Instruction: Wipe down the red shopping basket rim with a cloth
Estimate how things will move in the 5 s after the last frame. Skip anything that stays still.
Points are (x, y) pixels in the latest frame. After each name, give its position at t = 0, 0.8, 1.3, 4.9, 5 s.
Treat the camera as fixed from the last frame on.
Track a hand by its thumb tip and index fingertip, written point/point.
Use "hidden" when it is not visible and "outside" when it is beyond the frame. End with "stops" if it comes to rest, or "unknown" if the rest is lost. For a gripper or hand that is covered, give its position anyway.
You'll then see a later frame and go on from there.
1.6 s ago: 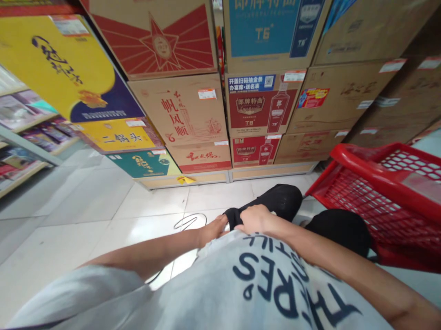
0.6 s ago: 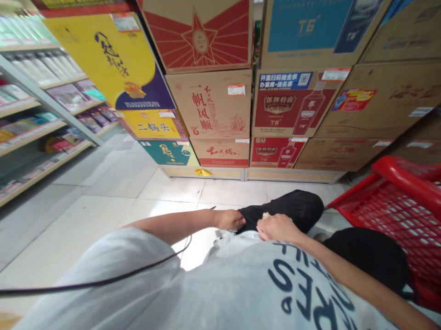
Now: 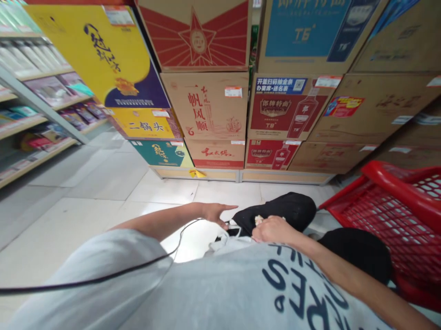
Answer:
red shopping basket cart: (393, 218) outside outside outside outside
small white cloth: (259, 220) outside outside outside hidden
right hand: (256, 237)/(257, 240) outside outside outside outside

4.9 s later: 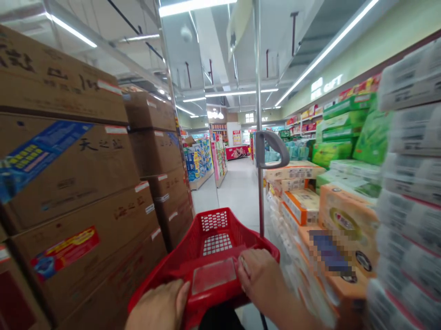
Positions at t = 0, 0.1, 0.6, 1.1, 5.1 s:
red shopping basket cart: (214, 257) (217, 252) (231, 238) (225, 235) (203, 230)
small white cloth: (243, 263) hidden hidden hidden (231, 240)
right hand: (240, 263)/(239, 268) (235, 261)/(232, 256) (252, 251)/(246, 239) (246, 246)/(241, 236) (230, 235)/(234, 236)

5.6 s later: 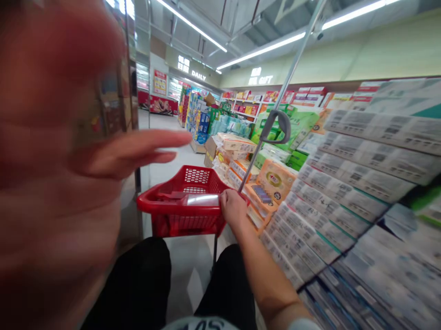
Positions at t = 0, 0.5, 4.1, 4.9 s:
red shopping basket cart: (191, 198) (203, 192) (172, 186) (211, 185)
right hand: (224, 194)/(223, 198) (221, 204)/(218, 198) unknown

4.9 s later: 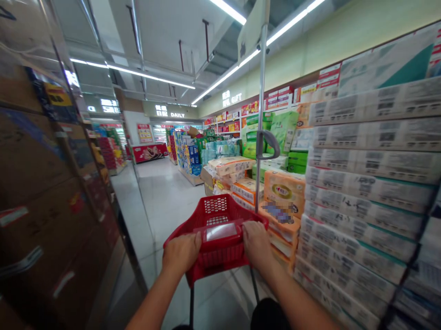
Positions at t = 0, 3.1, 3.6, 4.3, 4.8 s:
left hand: (199, 235)/(194, 241) (211, 226)/(214, 224) (211, 227)/(212, 226) (214, 226)/(213, 228) (217, 225)/(216, 228)
right hand: (246, 229)/(241, 226) (239, 242)/(241, 242) (239, 241)/(242, 242) (242, 236)/(243, 238) (244, 232)/(246, 238)

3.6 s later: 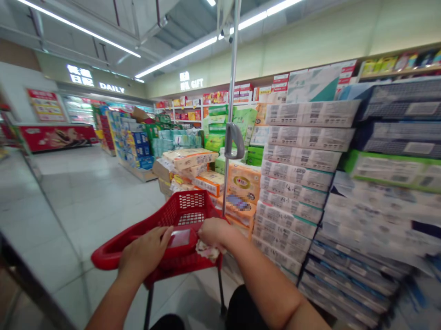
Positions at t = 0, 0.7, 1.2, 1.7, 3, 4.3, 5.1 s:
red shopping basket cart: (176, 231) (178, 227) (180, 227) (179, 223) (184, 223) (179, 223) (178, 229)
small white cloth: (206, 249) (200, 250) (204, 247) (169, 236) (173, 232) (195, 244) (200, 235)
left hand: (168, 230)/(170, 228) (172, 228)/(171, 231) (176, 226)/(174, 230) (162, 227)/(163, 209) (183, 241)/(188, 229) (194, 233)/(198, 219) (173, 221)/(174, 222)
right hand: (201, 237)/(204, 238) (204, 232)/(205, 234) (206, 228)/(208, 233) (175, 220)/(174, 213) (201, 230)/(202, 238) (201, 234)/(201, 239) (208, 226)/(193, 219)

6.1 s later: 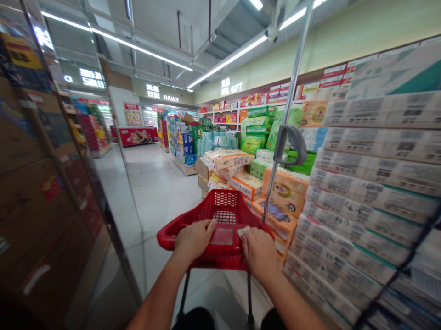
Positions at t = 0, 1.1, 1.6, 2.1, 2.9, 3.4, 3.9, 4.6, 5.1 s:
red shopping basket cart: (220, 226) (223, 224) (223, 222) (234, 219) (217, 226) (216, 227) (219, 229) (206, 224) (212, 222)
small white cloth: (242, 234) (239, 251) (250, 256) (258, 239) (254, 236) (252, 234) (251, 236) (231, 237) (231, 241)
left hand: (215, 221)/(213, 224) (200, 226)/(205, 218) (186, 233)/(198, 222) unknown
right hand: (245, 237)/(244, 237) (239, 243)/(239, 240) (249, 240)/(248, 237) (257, 239)/(253, 233) (245, 227)/(254, 239) (259, 245)/(254, 238) (254, 229)/(255, 240) (235, 247)/(231, 247) (234, 241)/(237, 253)

